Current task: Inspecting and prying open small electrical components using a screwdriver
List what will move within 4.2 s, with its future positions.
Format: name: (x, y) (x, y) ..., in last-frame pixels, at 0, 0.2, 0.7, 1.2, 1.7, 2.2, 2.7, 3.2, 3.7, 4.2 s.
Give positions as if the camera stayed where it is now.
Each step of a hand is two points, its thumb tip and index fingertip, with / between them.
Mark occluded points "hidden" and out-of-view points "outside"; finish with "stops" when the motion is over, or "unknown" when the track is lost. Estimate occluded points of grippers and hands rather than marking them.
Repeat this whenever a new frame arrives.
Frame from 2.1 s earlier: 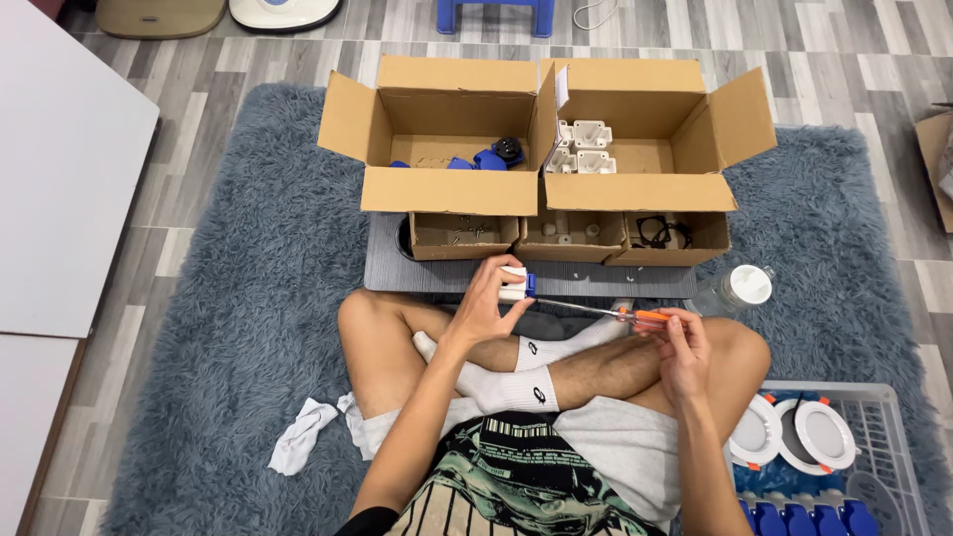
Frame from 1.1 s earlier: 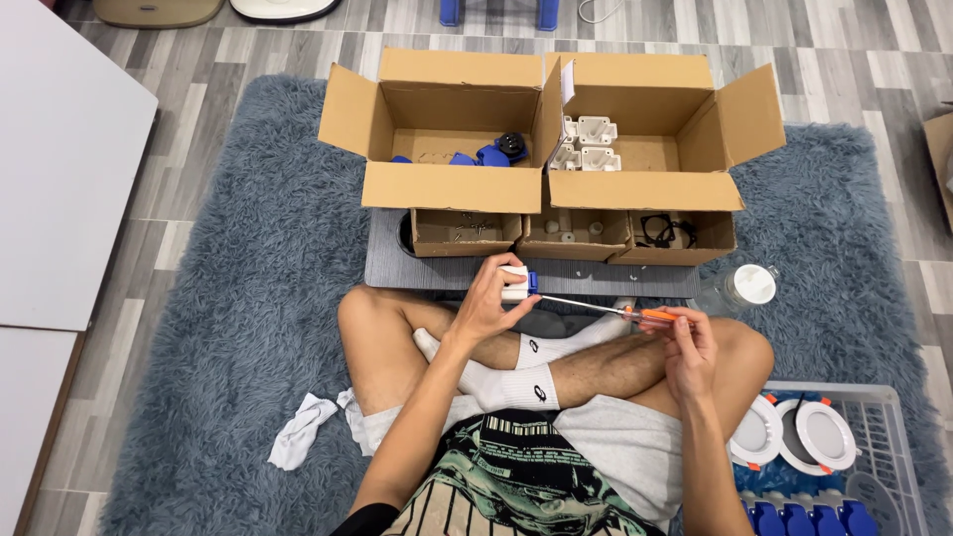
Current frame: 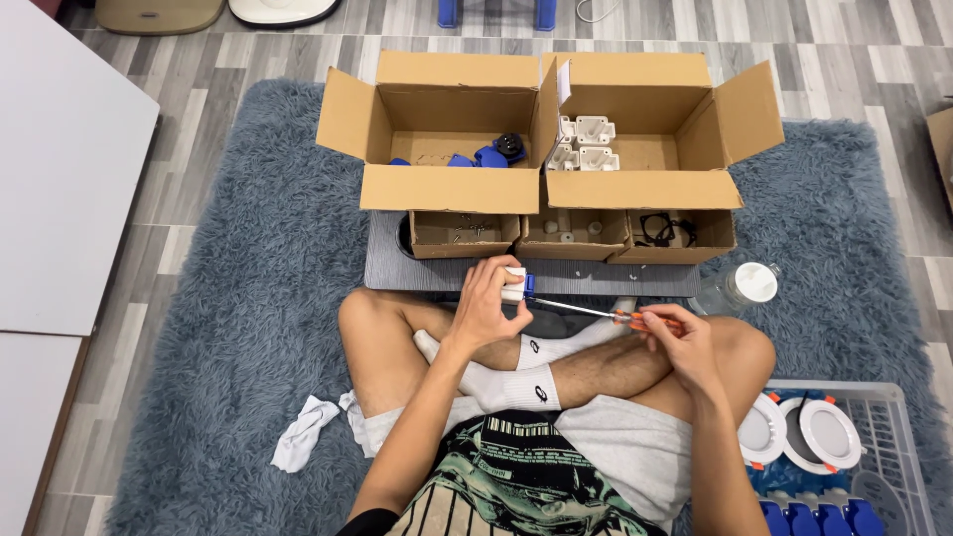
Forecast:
left hand: (521, 305)/(518, 283) (520, 304)/(518, 282) (521, 304)/(519, 281) (527, 302)/(518, 278) (534, 289)/(537, 272) (488, 244)/(493, 240) (521, 304)/(519, 262) (511, 303)/(526, 272) (520, 308)/(525, 290) (527, 297)/(524, 291)
right hand: (646, 315)/(642, 307) (638, 325)/(643, 309) (644, 316)/(645, 301) (647, 316)/(640, 310) (658, 312)/(653, 303) (661, 312)/(654, 303) (658, 315)/(653, 295) (672, 302)/(661, 295) (668, 305)/(658, 298) (664, 305)/(654, 299)

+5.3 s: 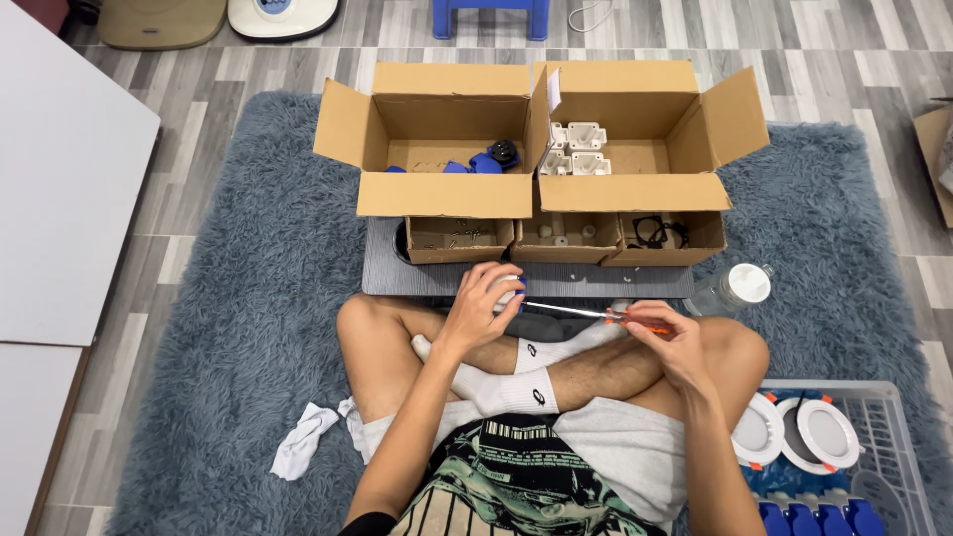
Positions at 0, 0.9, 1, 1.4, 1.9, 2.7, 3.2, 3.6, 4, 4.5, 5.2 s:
right hand: (626, 327)/(629, 313) (632, 316)/(628, 309) (630, 321)/(630, 308) (637, 310)/(627, 310) (634, 314)/(630, 310) (631, 321)/(626, 312) (630, 327)/(630, 314) (639, 319)/(635, 309) (640, 316)/(635, 307) (639, 315)/(633, 309) (635, 327)/(642, 304)

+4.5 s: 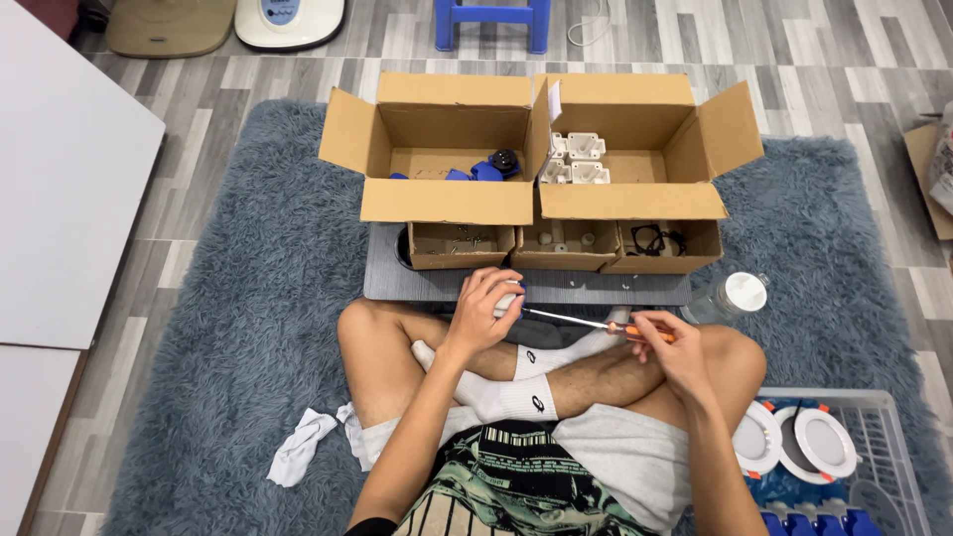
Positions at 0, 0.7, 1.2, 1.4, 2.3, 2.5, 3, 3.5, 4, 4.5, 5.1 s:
orange-handled screwdriver: (602, 326) (603, 322) (601, 320) (603, 320) (612, 314) (611, 309) (609, 309) (606, 319) stops
left hand: (522, 297)/(523, 294) (524, 305)/(523, 292) (519, 310)/(523, 290) (519, 309)/(522, 290) (479, 252)/(477, 252) (511, 294)/(510, 278) (522, 306)/(523, 270) (526, 308)/(521, 299) (524, 308)/(522, 299) (522, 308)/(525, 301) (517, 313)/(527, 301)
right hand: (638, 320)/(632, 314) (634, 331)/(640, 309) (637, 328)/(639, 312) (636, 331)/(636, 319) (655, 328)/(653, 316) (655, 327)/(652, 312) (661, 318)/(651, 307) (658, 319)/(648, 312) (654, 319)/(645, 312) (644, 314)/(633, 316) (641, 315)/(634, 309)

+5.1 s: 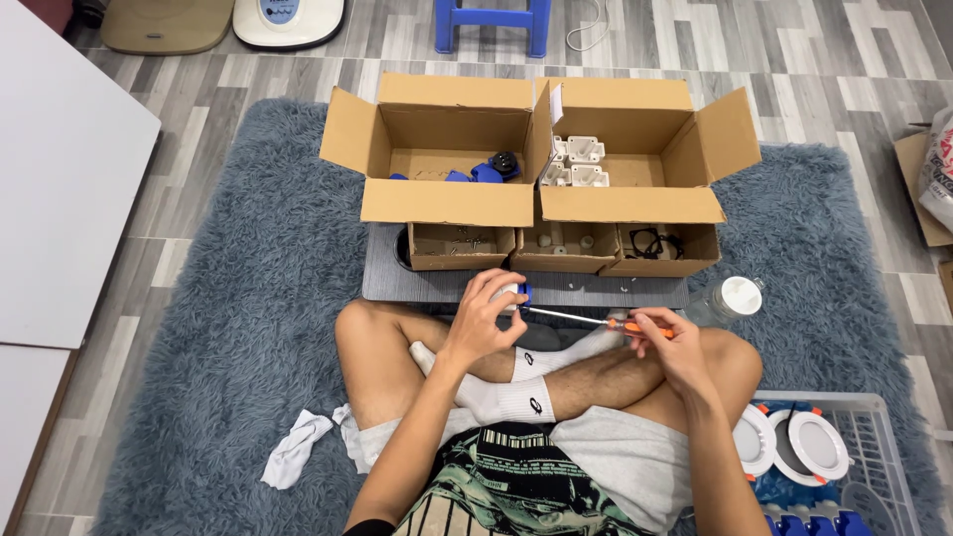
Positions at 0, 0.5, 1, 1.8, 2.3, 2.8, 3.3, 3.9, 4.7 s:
orange-handled screwdriver: (602, 322) (601, 322) (608, 320) (618, 321) (617, 317) (622, 315) (618, 320) (611, 323) (608, 323)
left hand: (516, 312)/(526, 301) (516, 313)/(525, 301) (521, 310)/(526, 300) (515, 293)/(522, 290) (499, 277)/(499, 269) (515, 315)/(523, 271) (523, 314)/(529, 290) (529, 307)/(528, 293) (528, 306)/(530, 296)
right hand: (638, 315)/(631, 309) (638, 314)/(630, 309) (645, 327)/(644, 318) (657, 330)/(654, 322) (662, 330)/(657, 316) (675, 322)/(668, 315) (672, 320)/(665, 314) (660, 314)/(649, 314) (655, 320)/(645, 316)

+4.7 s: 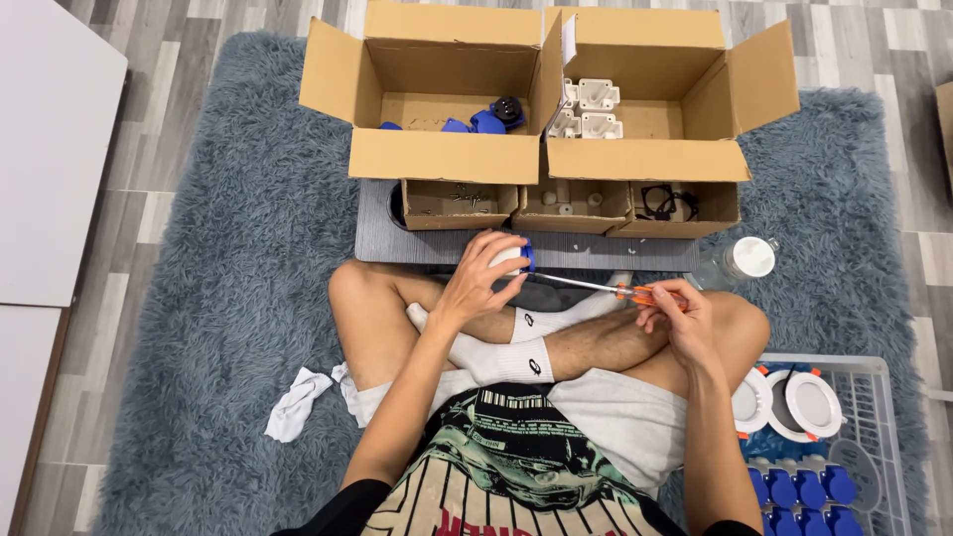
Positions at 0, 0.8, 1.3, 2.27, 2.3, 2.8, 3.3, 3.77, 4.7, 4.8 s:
right hand: (658, 288)/(648, 283) (658, 283)/(644, 281) (647, 288)/(640, 276) (656, 281)/(640, 287) (657, 280)/(639, 289) (643, 292)/(635, 285) (635, 304)/(638, 284) (647, 279)/(636, 272) (642, 291)/(646, 281) (640, 287)/(639, 278)

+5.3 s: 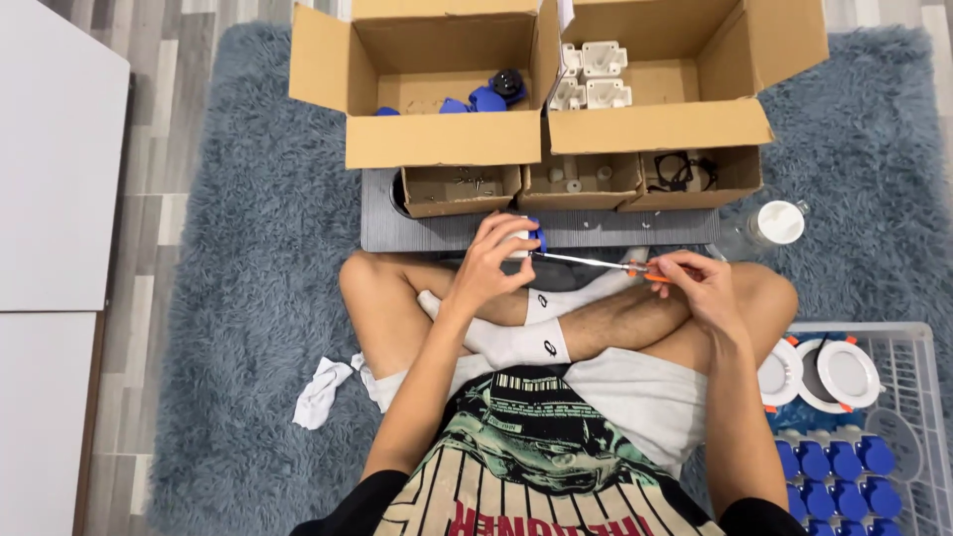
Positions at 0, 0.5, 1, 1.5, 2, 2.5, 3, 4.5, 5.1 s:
orange-handled screwdriver: (618, 266) (631, 266) (621, 276) (593, 274) (600, 279) (583, 312) stops
left hand: (528, 258)/(537, 245) (537, 250)/(541, 234) (502, 222)/(508, 220) (478, 210)/(476, 209) (520, 435)/(503, 414) (515, 418)/(490, 374) (506, 394)/(488, 397) (477, 414)/(461, 420) (479, 357)/(489, 352)
right hand: (662, 261)/(654, 263) (680, 263)/(670, 260) (664, 272)/(655, 266) (615, 278)/(612, 271) (607, 289)/(600, 277) (583, 320)/(571, 303) (579, 320)/(569, 305) (574, 326)/(569, 308) (581, 320)/(574, 305)

